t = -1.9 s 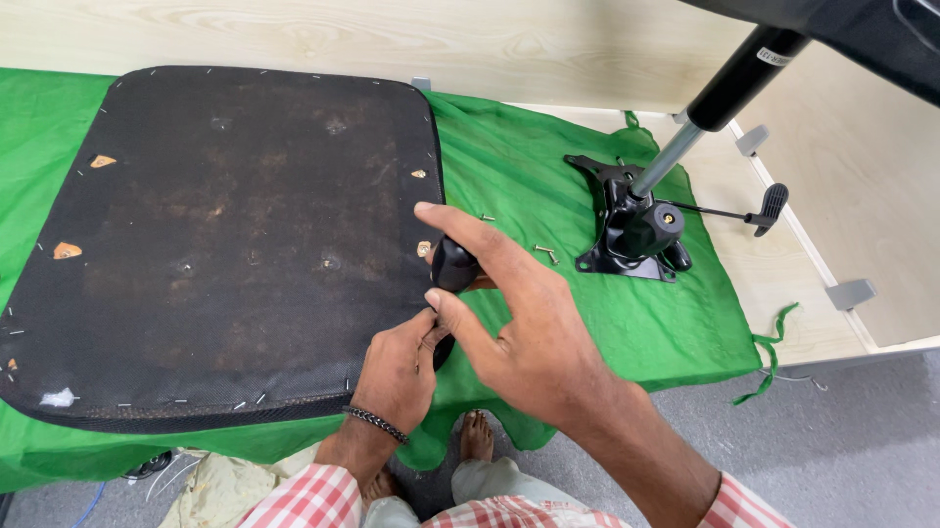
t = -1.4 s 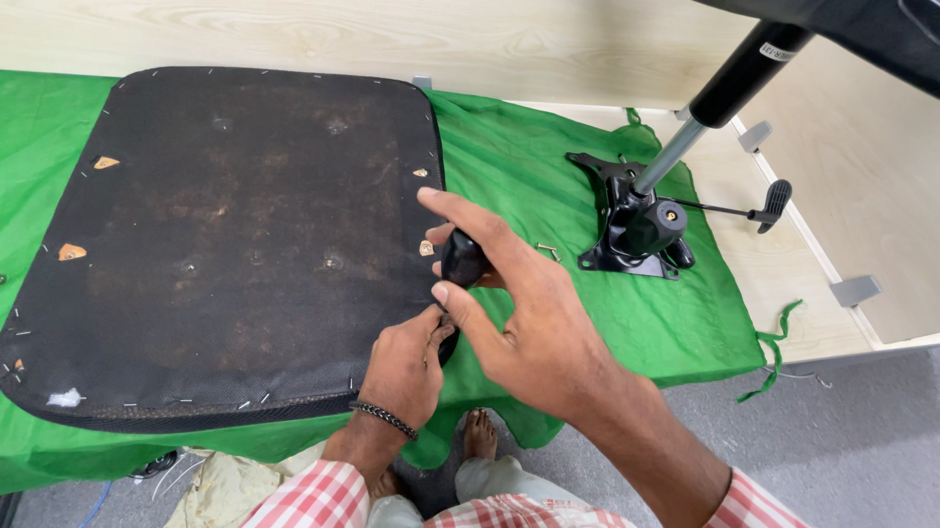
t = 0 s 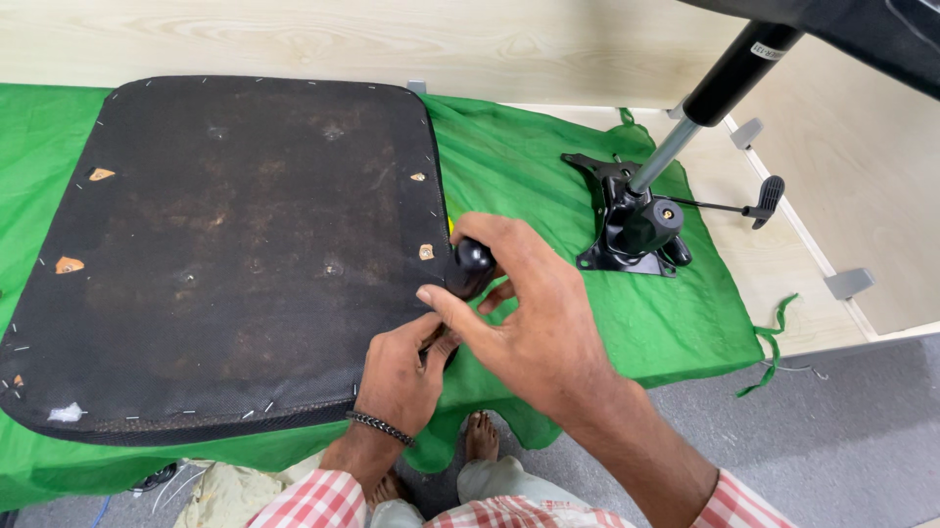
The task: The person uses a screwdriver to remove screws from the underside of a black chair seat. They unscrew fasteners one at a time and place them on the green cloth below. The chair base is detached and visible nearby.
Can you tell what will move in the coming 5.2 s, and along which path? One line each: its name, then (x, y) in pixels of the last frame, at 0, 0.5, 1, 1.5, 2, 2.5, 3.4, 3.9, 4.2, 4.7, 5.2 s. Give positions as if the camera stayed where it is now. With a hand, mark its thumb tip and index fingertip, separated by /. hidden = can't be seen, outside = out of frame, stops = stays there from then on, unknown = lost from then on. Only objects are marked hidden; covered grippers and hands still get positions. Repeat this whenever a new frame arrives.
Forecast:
right hand: (433, 297)/(456, 228) (433, 299)/(446, 225) (440, 294)/(452, 211) (444, 293)/(441, 217) (434, 297)/(434, 206) (449, 296)/(451, 212) (449, 280)/(458, 221) (450, 280)/(473, 232) (458, 287)/(451, 219) (476, 298)/(445, 225) (476, 300)/(465, 215)

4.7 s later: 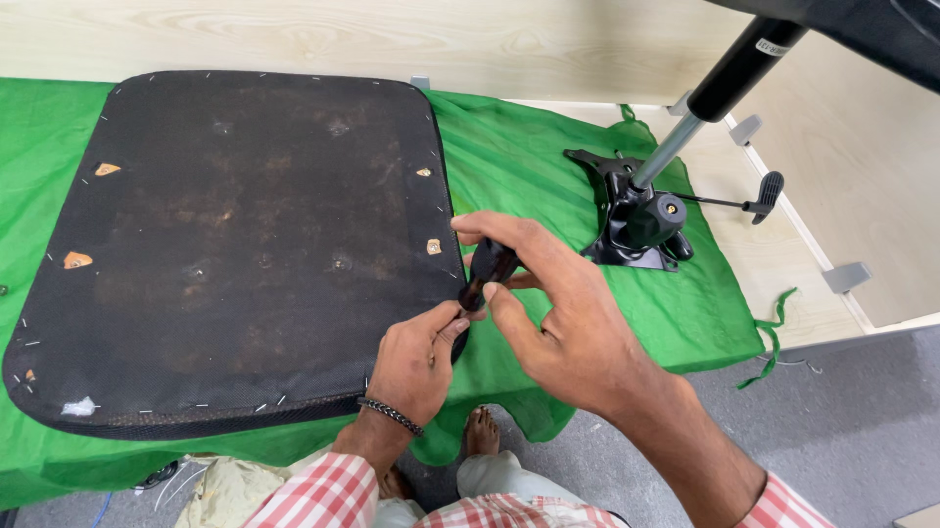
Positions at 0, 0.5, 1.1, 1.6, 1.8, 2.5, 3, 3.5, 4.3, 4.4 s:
right hand: (489, 292)/(460, 219) (490, 293)/(481, 208) (487, 277)/(474, 209) (482, 284)/(465, 207) (463, 276)/(470, 210) (462, 272)/(461, 208) (467, 275)/(467, 214) (466, 268)/(479, 226) (468, 284)/(449, 214) (458, 289)/(456, 224)

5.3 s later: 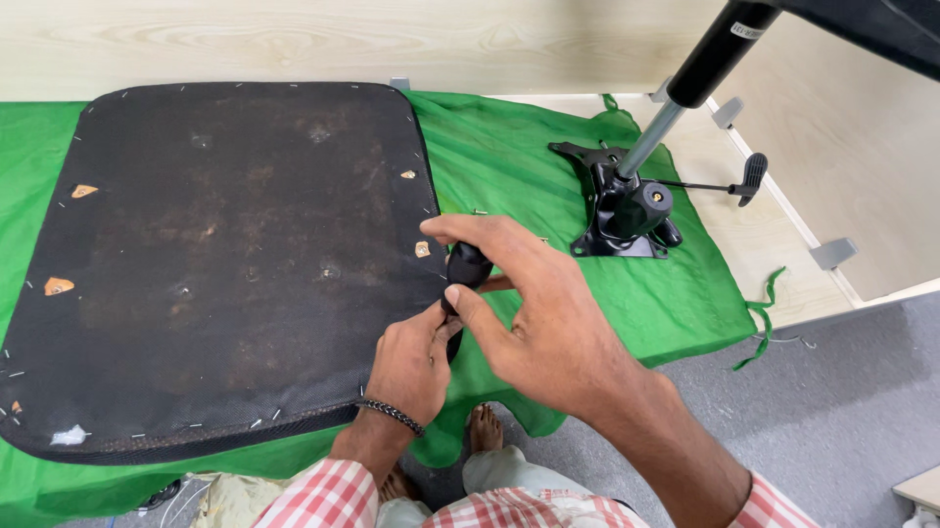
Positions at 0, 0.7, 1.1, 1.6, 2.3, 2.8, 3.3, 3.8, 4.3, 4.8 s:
black-handled screwdriver: (466, 271) (457, 266) (454, 270) (461, 275) (474, 262) (470, 261) (477, 270) (495, 276) (487, 274) (489, 267)
left hand: (448, 323)/(460, 302) (452, 322)/(456, 307) (445, 327)/(455, 301) (449, 328)/(461, 302) (456, 327)/(461, 315) (455, 326)/(457, 318) (456, 326)/(462, 320) (458, 327)/(459, 327) (461, 325)/(461, 323) (472, 322)/(458, 329)
right hand: (454, 296)/(430, 224) (445, 293)/(422, 223) (465, 291)/(419, 235) (456, 299)/(420, 224) (450, 292)/(452, 227) (472, 289)/(451, 224) (477, 296)/(455, 235) (476, 292)/(455, 230) (459, 294)/(468, 250) (463, 284)/(483, 232)

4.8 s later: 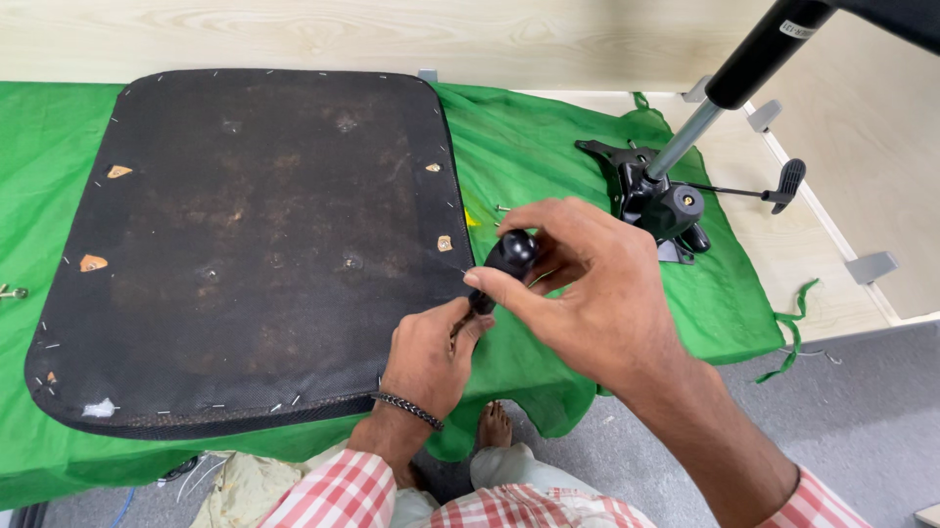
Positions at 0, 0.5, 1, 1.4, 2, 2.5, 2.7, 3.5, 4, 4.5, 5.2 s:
black-handled screwdriver: (507, 263) (504, 272) (500, 272) (491, 265) (484, 256) (481, 264) (490, 259) (487, 303) (500, 320) (487, 323) hidden
left hand: (485, 317)/(471, 323) (477, 319)/(487, 306) (469, 319)/(466, 321) (479, 315)/(467, 318) (477, 321)/(470, 318) (458, 318)/(483, 293) (472, 320)/(462, 317) (472, 331)/(465, 319) (471, 338)/(463, 327) (465, 341)/(461, 331) (465, 344)/(461, 339)
right hand: (480, 279)/(503, 226) (490, 291)/(477, 237) (499, 300)/(470, 240) (483, 293)/(482, 229) (477, 285)/(484, 221) (487, 282)/(470, 227) (480, 273)/(504, 237) (483, 329)/(500, 294) (532, 358)/(528, 303) (517, 337)/(540, 322) (546, 363)/(531, 343)

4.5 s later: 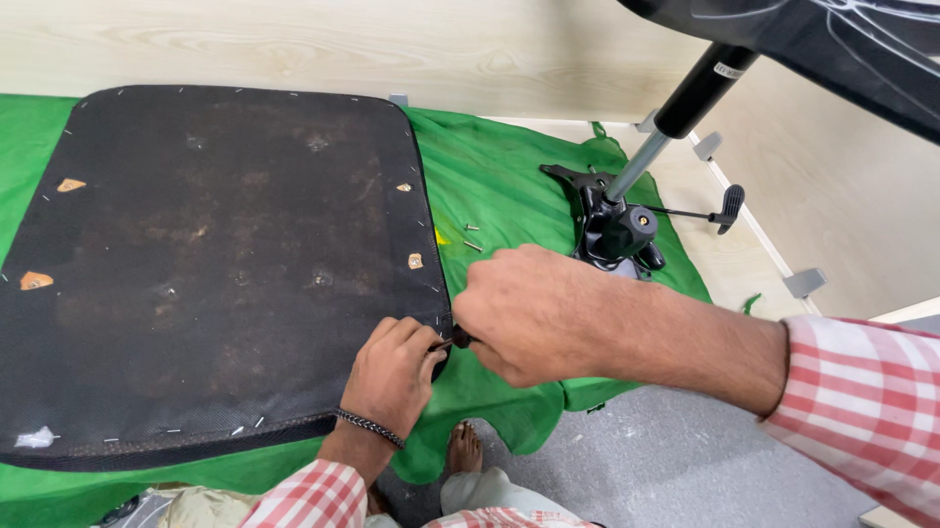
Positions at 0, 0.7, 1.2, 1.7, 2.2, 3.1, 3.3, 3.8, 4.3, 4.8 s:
black-handled screwdriver: (463, 336) hidden hidden (490, 314) (573, 272) (555, 238) (553, 235) (562, 223) (501, 242) (447, 275)
small silver screw: (472, 245) (472, 245) (472, 245) (472, 245) (472, 245) (452, 229) (449, 226) hidden hidden hidden
left hand: (440, 356)/(437, 346) (440, 359)/(436, 354) (439, 358)/(432, 352) (434, 354)/(430, 342) (460, 291)/(459, 277) (442, 266)/(450, 259) (434, 267)/(442, 244) (458, 246)/(459, 244) (361, 254)/(363, 262) (312, 267)/(318, 279)
right hand: (491, 349)/(513, 333) (520, 372)/(505, 354) (474, 344)/(493, 327) (489, 328)/(518, 317) (584, 277)/(584, 274) (571, 243)/(566, 240) (571, 241)/(565, 238) (579, 224)/(570, 223) (515, 246)/(507, 236) (458, 281)/(452, 271)

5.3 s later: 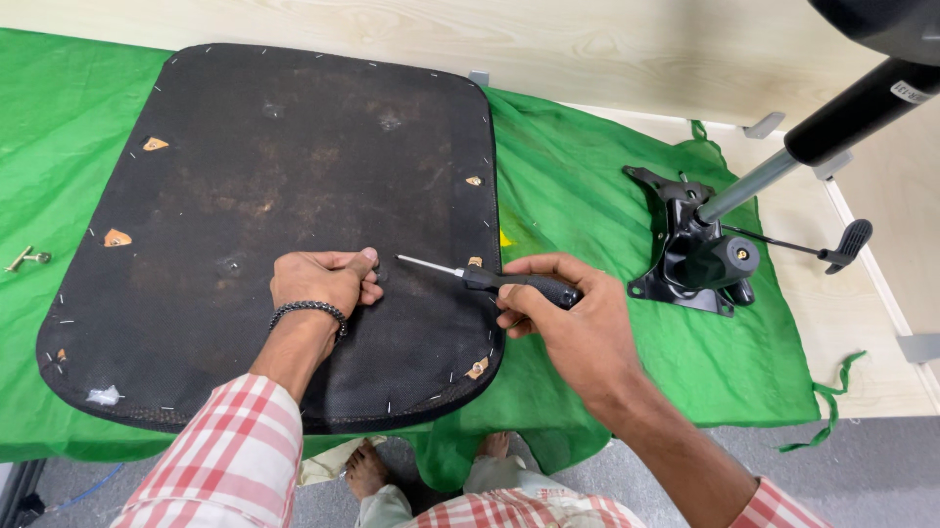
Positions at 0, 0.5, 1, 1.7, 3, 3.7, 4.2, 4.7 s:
black-handled screwdriver: (496, 283) (491, 278) (481, 256) (451, 247) (392, 181) (383, 186) (366, 177) (354, 164)
left hand: (373, 256)/(371, 266) (380, 261)/(377, 262) (391, 269)/(379, 264) (386, 273)/(383, 263) (385, 274)/(383, 267) (396, 279)/(389, 270) (381, 266)/(397, 258) (381, 262)/(389, 252)
right hand: (509, 291)/(505, 277) (498, 293)/(504, 267) (479, 267)/(493, 239) (435, 255)/(457, 227) (357, 192)/(395, 138) (340, 200)/(386, 145) (372, 204)/(335, 113) (331, 183)/(321, 98)

